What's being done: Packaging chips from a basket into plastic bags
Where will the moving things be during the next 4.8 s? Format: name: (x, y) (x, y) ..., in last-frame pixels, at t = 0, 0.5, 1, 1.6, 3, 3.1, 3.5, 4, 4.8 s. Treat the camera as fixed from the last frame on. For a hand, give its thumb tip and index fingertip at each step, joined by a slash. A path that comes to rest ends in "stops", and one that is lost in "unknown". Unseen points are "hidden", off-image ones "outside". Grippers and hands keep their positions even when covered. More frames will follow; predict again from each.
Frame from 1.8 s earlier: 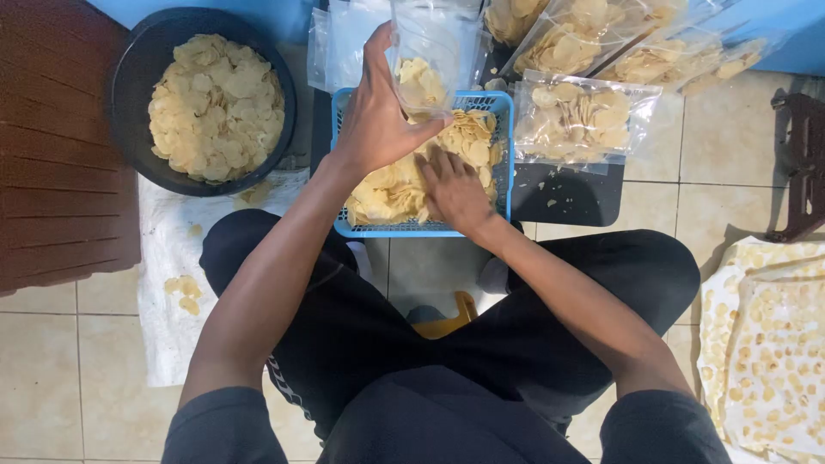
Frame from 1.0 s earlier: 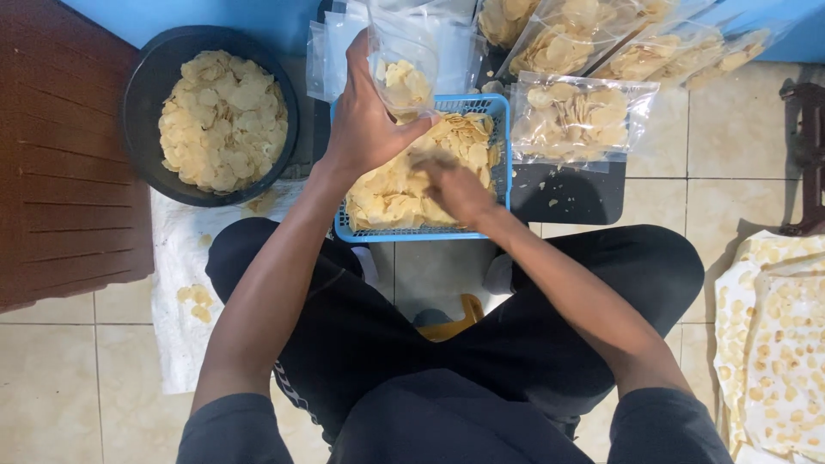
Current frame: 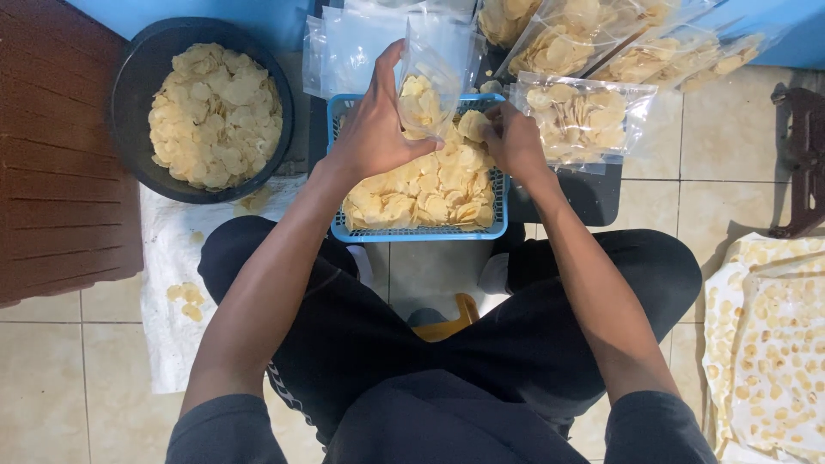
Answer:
small stack of yellow chips: (473, 125) (470, 131) hidden hidden (438, 74) (436, 77) hidden hidden hidden
right hand: (486, 127)/(488, 120) (486, 140)/(479, 132) (485, 141)/(482, 118) (445, 154)/(447, 138) (444, 89)/(464, 105) (448, 89)/(448, 81) (503, 67)/(491, 80) (461, 169)/(465, 143) (482, 127)/(492, 137)

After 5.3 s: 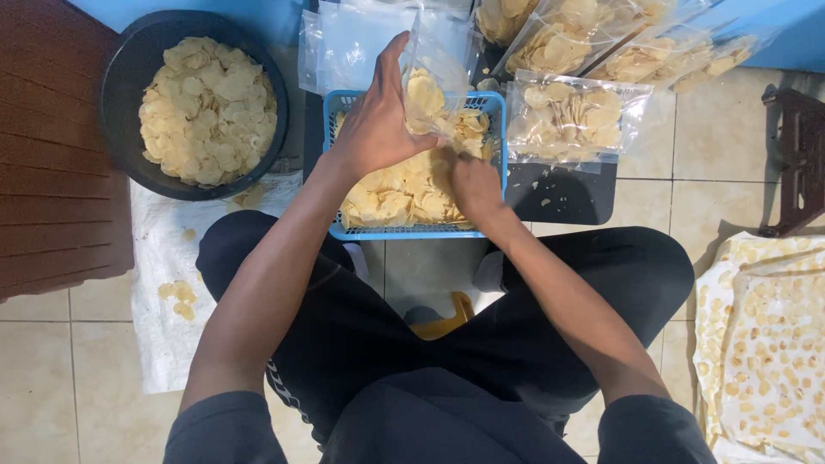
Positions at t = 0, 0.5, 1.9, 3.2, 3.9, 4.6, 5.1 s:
clear plastic bag partly filled with chips: (432, 85) (432, 87) (457, 94) (431, 72) (433, 73) (438, 74) (469, 84)
small stack of yellow chips: (457, 153) (445, 172) (481, 77) hidden hidden hidden hidden
left hand: (443, 136)/(411, 37) (445, 138)/(413, 38) (466, 148)/(440, 42) (452, 115)/(396, 24) (454, 115)/(402, 18) (457, 117)/(409, 19) (483, 126)/(457, 18)
right hand: (466, 174)/(460, 167) (457, 182)/(452, 171) (487, 76)/(507, 83) (471, 146)/(468, 136) (467, 156)/(467, 126) (454, 150)/(454, 137) (438, 148)/(442, 136)

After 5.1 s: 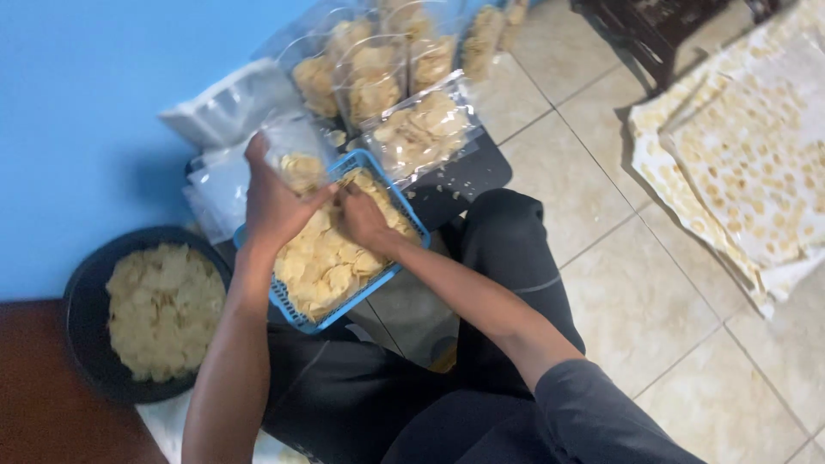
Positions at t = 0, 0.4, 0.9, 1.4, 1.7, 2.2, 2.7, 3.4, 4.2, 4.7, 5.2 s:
clear plastic bag partly filled with chips: (300, 165) (291, 157) (286, 164) (290, 178) (296, 173) (287, 179) (266, 169) (242, 192) (260, 188) (253, 197) (258, 199)
small stack of yellow chips: hidden hidden (332, 205) (326, 133) (297, 133) (269, 152) hidden hidden hidden hidden hidden
left hand: (333, 184)/(259, 132) (327, 183)/(253, 133) (321, 185)/(240, 140) (331, 198)/(248, 149) (338, 206)/(258, 156) (328, 204)/(246, 157) (315, 184)/(220, 150) (283, 212)/(202, 180) (296, 211)/(221, 167) (290, 220)/(214, 176) (295, 224)/(218, 177)
right hand: (338, 215)/(336, 205) (339, 213)/(337, 205) (335, 219)/(338, 212) (339, 133)/(336, 122) (287, 138)/(293, 129) (259, 154)/(275, 151) (260, 106)/(250, 115) (320, 208)/(326, 202) (345, 199)/(347, 195) (324, 231)/(318, 221) (322, 235)/(314, 218)

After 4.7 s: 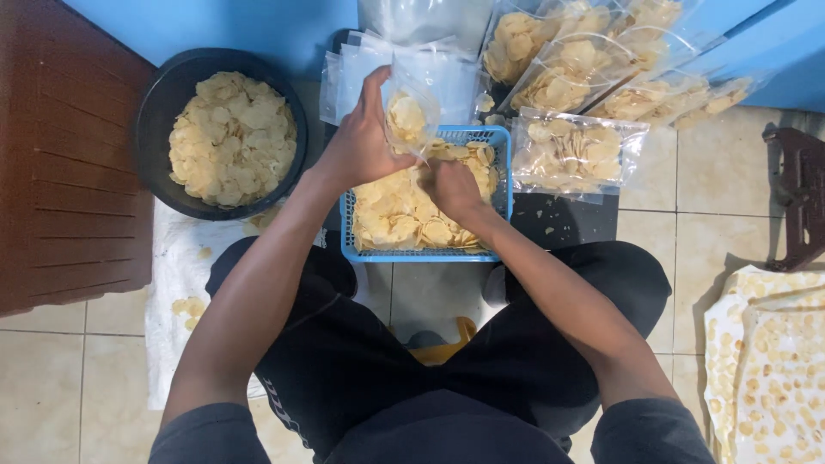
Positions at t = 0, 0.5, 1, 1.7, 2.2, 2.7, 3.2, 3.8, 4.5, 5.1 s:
clear plastic bag partly filled with chips: (409, 116) (411, 120) (411, 118) (418, 122) (416, 107) (394, 86) (388, 83) (398, 90) (423, 105) (424, 103)
small stack of yellow chips: hidden hidden (439, 154) (430, 108) hidden hidden hidden hidden hidden hidden
left hand: (422, 159)/(393, 72) (422, 165)/(395, 75) (422, 161)/(393, 76) (429, 163)/(403, 76) (429, 148)/(390, 71) (421, 115)/(356, 39) (416, 115)/(351, 32) (425, 127)/(371, 44) (437, 145)/(402, 66) (437, 146)/(404, 65)
right hand: (425, 181)/(425, 168) (420, 183)/(423, 162) (437, 158)/(440, 143) (430, 103)/(436, 84) (495, 95)/(487, 105) (397, 245)/(356, 189) (384, 176)/(363, 161) (459, 196)/(436, 166) (456, 181)/(472, 165) (476, 155)/(489, 174)

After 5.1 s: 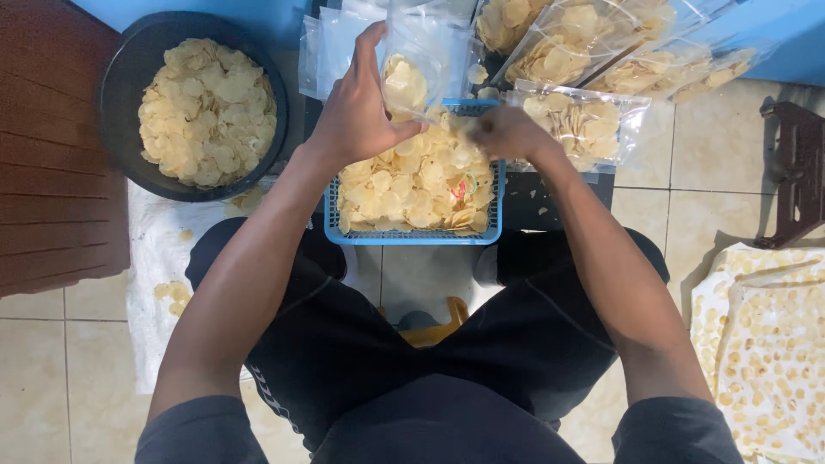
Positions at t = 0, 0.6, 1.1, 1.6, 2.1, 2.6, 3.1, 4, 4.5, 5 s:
small stack of yellow chips: (469, 131) (470, 134) (449, 148) (454, 40) hidden hidden hidden hidden hidden hidden
small stack of yellow chips: hidden hidden hidden hidden hidden hidden (451, 125) hidden hidden (496, 32)
right hand: (469, 132)/(483, 152) (474, 134)/(476, 134) (453, 157)/(458, 152) (447, 56)/(482, 39) (491, 50)/(486, 57) (427, 139)/(434, 144) (460, 127)/(461, 120) (432, 141)/(428, 133) (445, 134)/(442, 138) (496, 39)/(504, 34)

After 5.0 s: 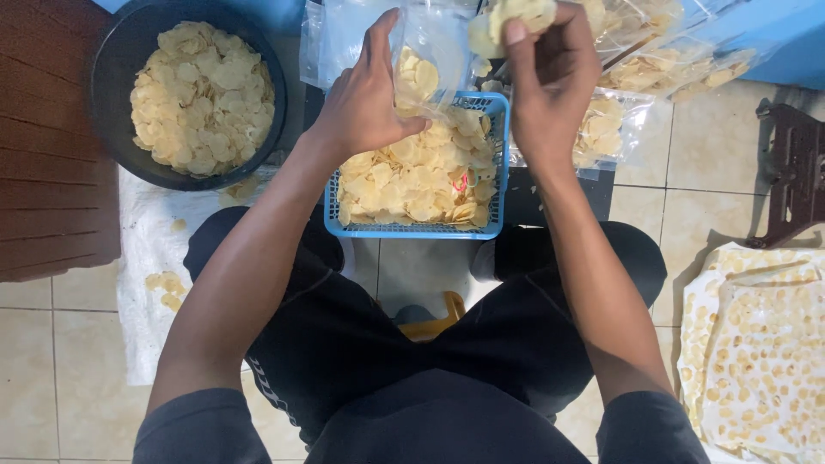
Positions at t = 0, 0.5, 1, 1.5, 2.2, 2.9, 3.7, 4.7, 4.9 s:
small stack of yellow chips: hidden hidden hidden hidden (473, 115) (482, 99) (471, 78) hidden hidden
left hand: (433, 123)/(399, 16) (428, 121)/(396, 18) (431, 122)/(403, 20) (430, 122)/(398, 19) (428, 122)/(398, 19) (430, 122)/(399, 18) (427, 123)/(398, 19) (433, 120)/(403, 16) (450, 107)/(401, 7)
right hand: (511, 28)/(518, 24) (501, 38)/(488, 40) (426, 167)/(423, 136) (465, 133)/(460, 134) (490, 126)/(474, 119) (489, 97)/(494, 108) (470, 79)/(463, 74) (496, 49)/(482, 40) (435, 108)/(468, 71)

